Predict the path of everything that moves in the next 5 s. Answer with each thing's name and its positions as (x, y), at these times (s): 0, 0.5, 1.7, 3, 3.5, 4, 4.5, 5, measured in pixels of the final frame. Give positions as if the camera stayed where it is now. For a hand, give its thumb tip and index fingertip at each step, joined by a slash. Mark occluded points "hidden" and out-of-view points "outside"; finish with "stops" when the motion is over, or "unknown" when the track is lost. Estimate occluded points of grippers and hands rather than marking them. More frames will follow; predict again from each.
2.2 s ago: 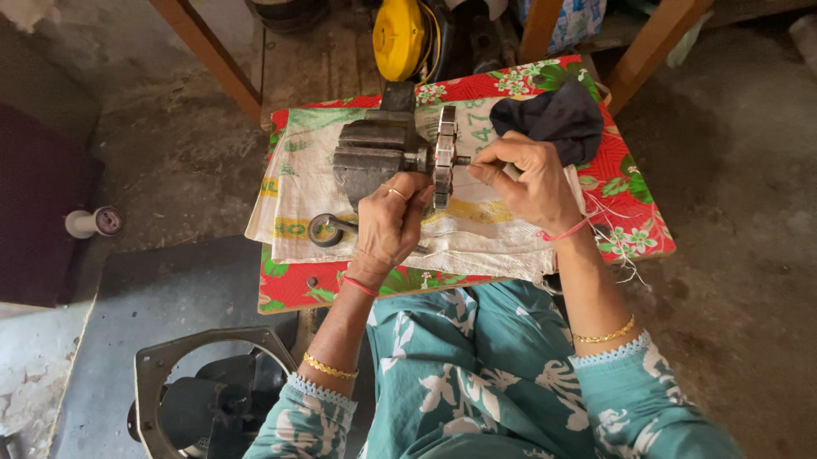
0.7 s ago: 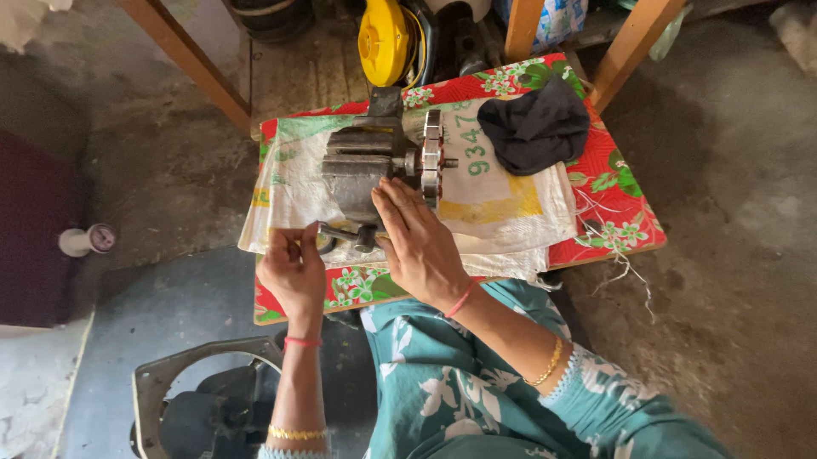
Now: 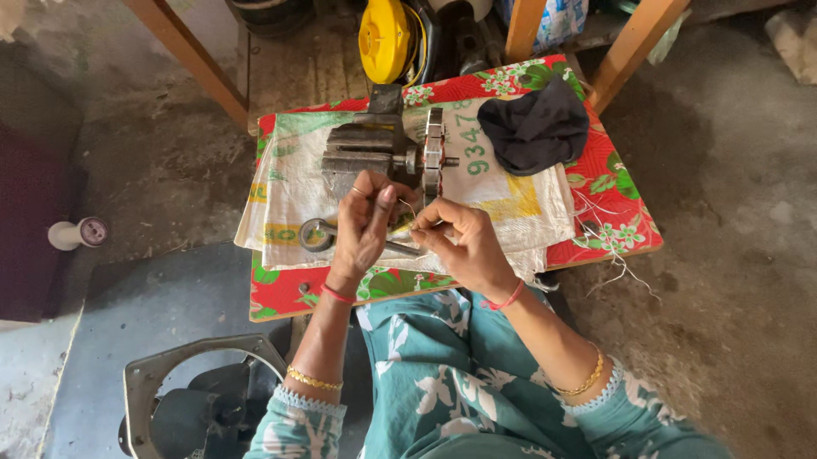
thin copper wire: (408, 209) (420, 197) (420, 161) (409, 200) (373, 200) (422, 173) (417, 181) (448, 167)
left hand: (392, 186)/(398, 196) (399, 185)/(394, 190) (413, 160)/(399, 170) (404, 224)/(387, 221) (305, 212)/(300, 228) (416, 180)/(418, 156) (409, 187)/(411, 187) (411, 215)/(386, 177)
right hand: (412, 236)/(417, 234) (429, 207)/(439, 203) (445, 169)/(445, 177) (443, 176)/(441, 174) (441, 177)/(440, 174) (441, 178)/(439, 174) (442, 179)/(439, 175) (463, 173)/(463, 172)

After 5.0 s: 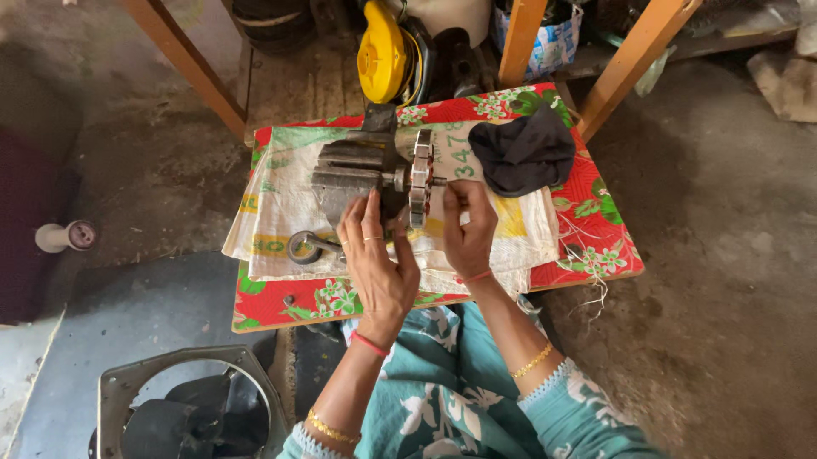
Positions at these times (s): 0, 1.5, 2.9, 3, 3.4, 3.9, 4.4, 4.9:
left hand: (397, 231)/(373, 194) (426, 188)/(406, 152) (431, 184)/(413, 166) (432, 183)/(413, 165) (433, 183)/(399, 141) (430, 184)/(411, 141) stops
right hand: (450, 192)/(449, 191) (437, 172)/(434, 154) (441, 174)/(437, 172) (440, 174)/(437, 171) (440, 157)/(439, 147) (437, 163)/(437, 158) (436, 149)/(438, 144) (435, 150)/(435, 151)

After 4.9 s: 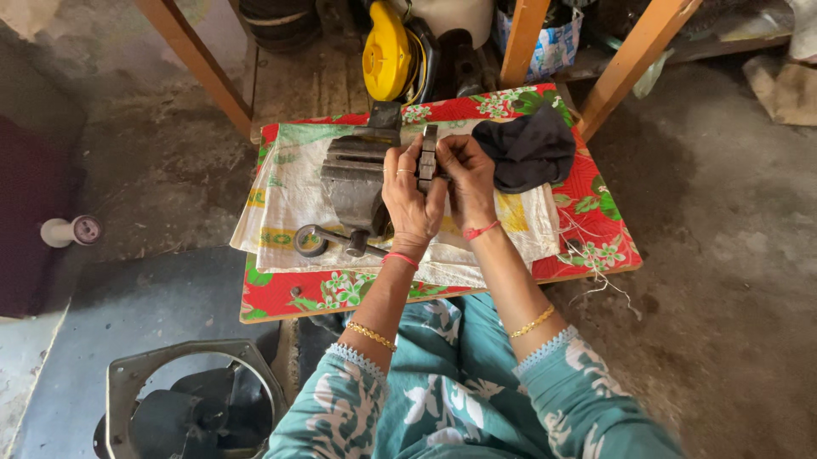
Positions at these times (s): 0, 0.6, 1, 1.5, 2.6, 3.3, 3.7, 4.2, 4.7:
thin copper wire: hidden hidden hidden (413, 200) (376, 235) (433, 197) (423, 218) (435, 191) (401, 183)
left hand: (436, 177)/(420, 134) (429, 216)/(410, 187) (428, 220)/(415, 209) (418, 219)/(410, 209) (362, 231)/(365, 235) (402, 201)/(405, 200) (405, 213)/(407, 210) (392, 198)/(395, 200) (367, 182)/(361, 195)
right hand: (441, 146)/(441, 147) (392, 172)/(413, 124) (403, 172)/(411, 135) (408, 180)/(427, 117) (383, 247)/(381, 236) (438, 201)/(437, 210) (434, 223)/(439, 219) (439, 195)/(451, 193) (442, 184)/(444, 181)

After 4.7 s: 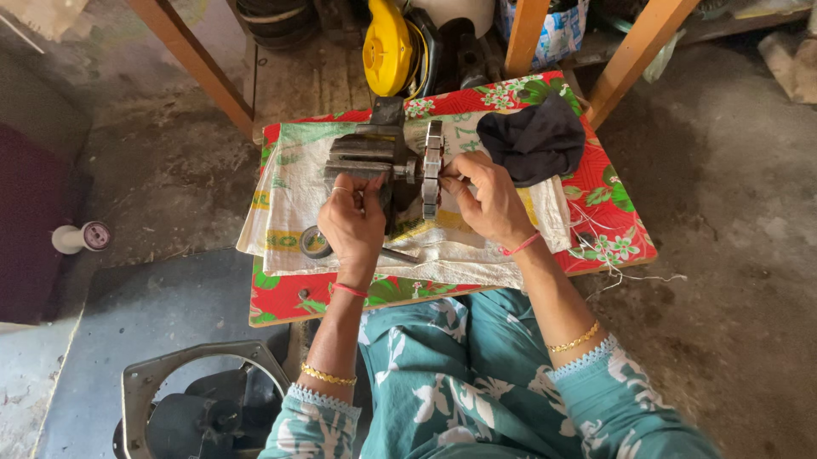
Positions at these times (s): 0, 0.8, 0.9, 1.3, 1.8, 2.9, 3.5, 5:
thin copper wire: (406, 181) (402, 213) (388, 234) (422, 225) (435, 190) (400, 181) (411, 199) (436, 176)
left hand: (372, 182)/(366, 195) (354, 241)/(350, 259) (355, 224)/(360, 234) (416, 215)/(418, 212) (416, 190)/(409, 196) (341, 185)/(339, 198) (368, 226)/(363, 234) (407, 172)/(395, 180)
right hand: (448, 181)/(451, 178) (394, 248)/(386, 229) (403, 243)/(397, 235) (427, 235)/(428, 233) (447, 196)/(453, 191) (469, 177)/(463, 171) (395, 242)/(389, 219) (456, 178)/(459, 174)

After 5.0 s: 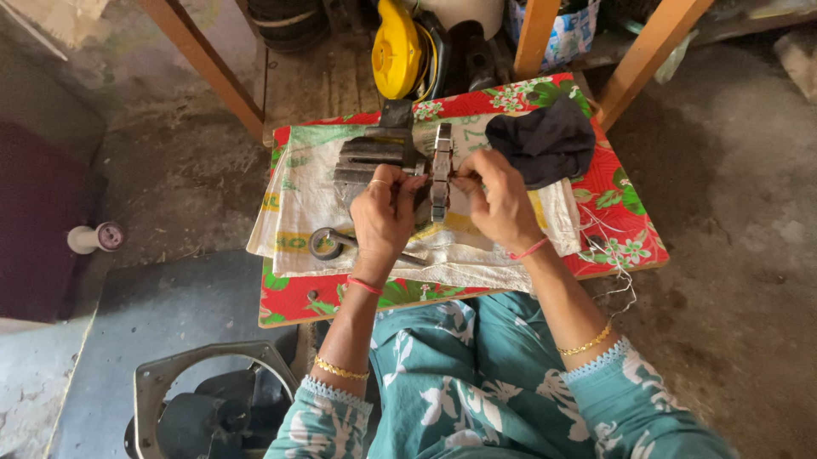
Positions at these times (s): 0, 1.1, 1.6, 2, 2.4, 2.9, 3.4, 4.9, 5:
thin copper wire: (446, 179) (405, 243) (420, 233) (434, 223) (450, 201) (431, 184) (400, 195) (439, 222) (433, 227)
left hand: (416, 175)/(404, 182) (390, 231)/(384, 242) (412, 227)/(413, 231) (420, 211)/(423, 212) (421, 200)/(424, 197) (405, 180)/(406, 193) (357, 216)/(354, 225) (412, 216)/(419, 216) (411, 217)/(418, 212)
right hand: (465, 181)/(469, 176) (429, 250)/(423, 242) (410, 262)/(409, 257) (441, 230)/(444, 226) (457, 204)/(462, 202) (456, 180)/(464, 181) (458, 181)/(458, 177) (456, 218)/(466, 216) (445, 228)/(454, 226)

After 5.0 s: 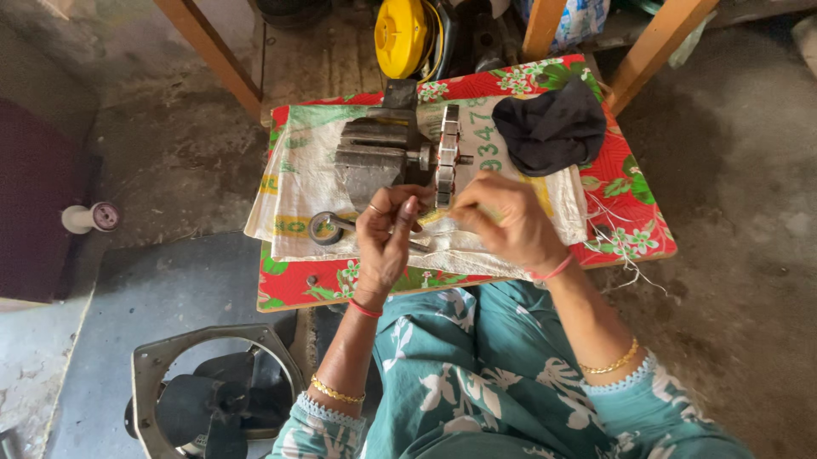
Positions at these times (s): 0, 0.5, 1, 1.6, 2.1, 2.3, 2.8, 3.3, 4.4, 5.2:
thin copper wire: (438, 213) (444, 212) (450, 195) (444, 207) (441, 208) (446, 202) (455, 184) (456, 159) (395, 228) (452, 179)
left hand: (414, 202)/(422, 197) (433, 214)/(434, 214) (428, 207)/(427, 205) (437, 219)/(435, 216) (433, 214)/(431, 215) (433, 208)/(430, 206) (426, 199)/(426, 189) (416, 172)/(408, 188) (385, 236)/(374, 241) (424, 187)/(417, 194)
right hand: (451, 215)/(460, 212) (451, 215)/(459, 211) (459, 198)/(470, 194) (457, 203)/(460, 201) (446, 209)/(459, 206) (461, 200)/(467, 197) (467, 180)/(475, 178) (465, 157)/(479, 155) (407, 230)/(404, 220) (463, 180)/(469, 177)

